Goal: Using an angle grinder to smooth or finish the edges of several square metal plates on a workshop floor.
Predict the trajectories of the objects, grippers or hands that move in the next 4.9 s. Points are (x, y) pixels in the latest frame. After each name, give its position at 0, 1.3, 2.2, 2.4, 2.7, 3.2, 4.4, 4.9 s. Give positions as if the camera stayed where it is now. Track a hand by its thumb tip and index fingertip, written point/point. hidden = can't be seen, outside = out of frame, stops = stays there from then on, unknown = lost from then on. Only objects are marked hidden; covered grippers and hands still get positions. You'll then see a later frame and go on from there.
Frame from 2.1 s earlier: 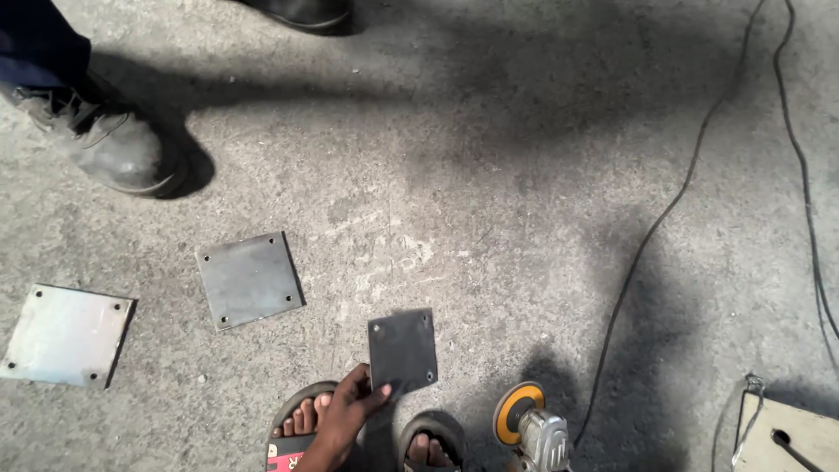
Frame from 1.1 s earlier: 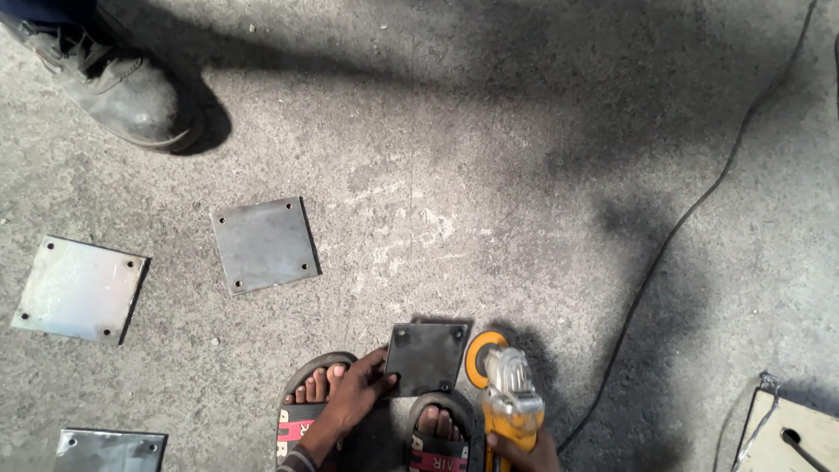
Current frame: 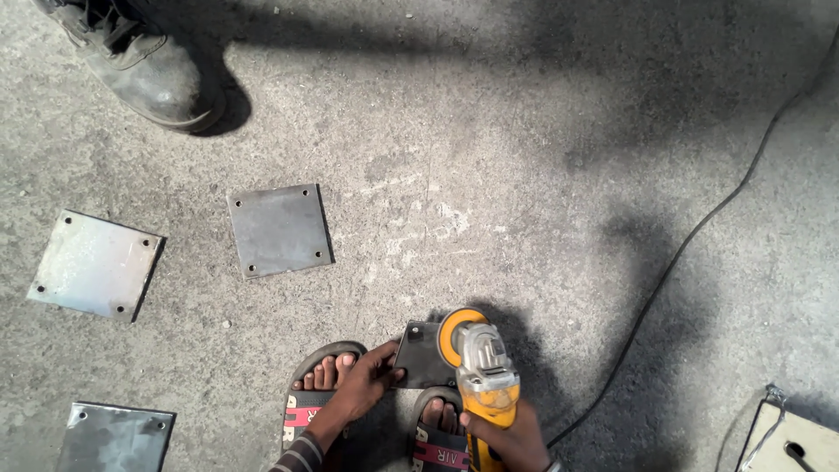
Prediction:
yellow angle grinder: (484, 370) (514, 371) (511, 373) (492, 372) (464, 367) (460, 368) hidden hidden
dark square metal plate: (430, 354) (438, 352) (435, 358) (435, 357) (422, 359) (420, 365) (450, 350) (459, 355)
left hand: (403, 374)/(407, 350) (404, 371)/(411, 348) (401, 380)/(407, 350) (403, 378)/(410, 351) (405, 378)/(406, 349) (409, 380)/(409, 349) (440, 317)/(421, 323) (485, 337)/(440, 331)
right hand: (469, 423)/(472, 392) (497, 419)/(502, 398) (490, 420)/(496, 400) (473, 421)/(478, 395) (449, 423)/(455, 392) (440, 422)/(454, 393) unknown

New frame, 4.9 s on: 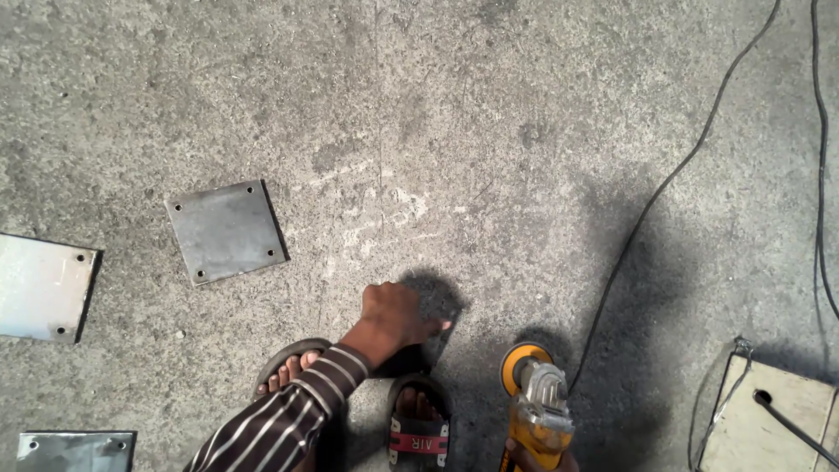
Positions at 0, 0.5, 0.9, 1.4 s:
yellow angle grinder: hidden (516, 394) (493, 373) (491, 371)
dark square metal plate: (422, 347) (399, 346) (403, 353) (404, 355)
left hand: (447, 327)/(401, 325) (377, 343)/(390, 321) (371, 354)/(374, 342) (374, 364)/(384, 345)

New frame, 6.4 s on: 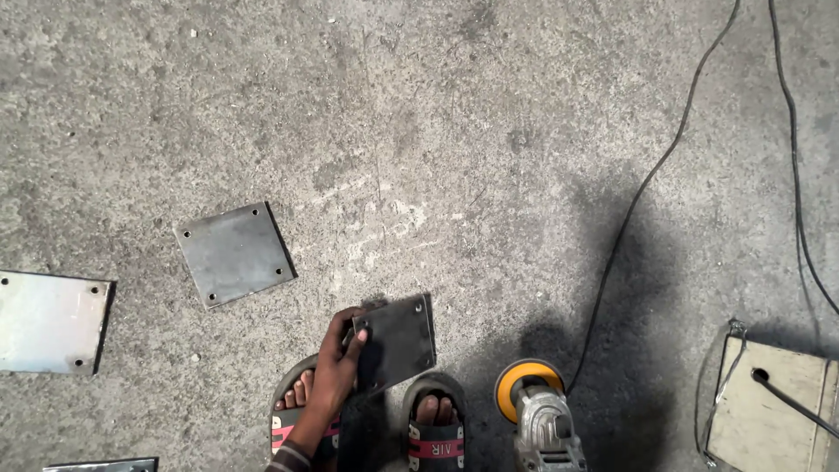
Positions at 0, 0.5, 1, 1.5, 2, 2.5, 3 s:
yellow angle grinder: hidden hidden (501, 405) (498, 369) (474, 369) (446, 376) (426, 381)
dark square metal plate: (395, 342) (409, 358) (406, 364) (414, 365) (413, 368) (403, 373) (399, 381)
left hand: (366, 333)/(364, 314) (384, 336)/(372, 343) (384, 374)/(381, 357) (390, 382)/(393, 355) (391, 390)/(394, 355) (392, 391)/(399, 354) (391, 399)/(401, 362)

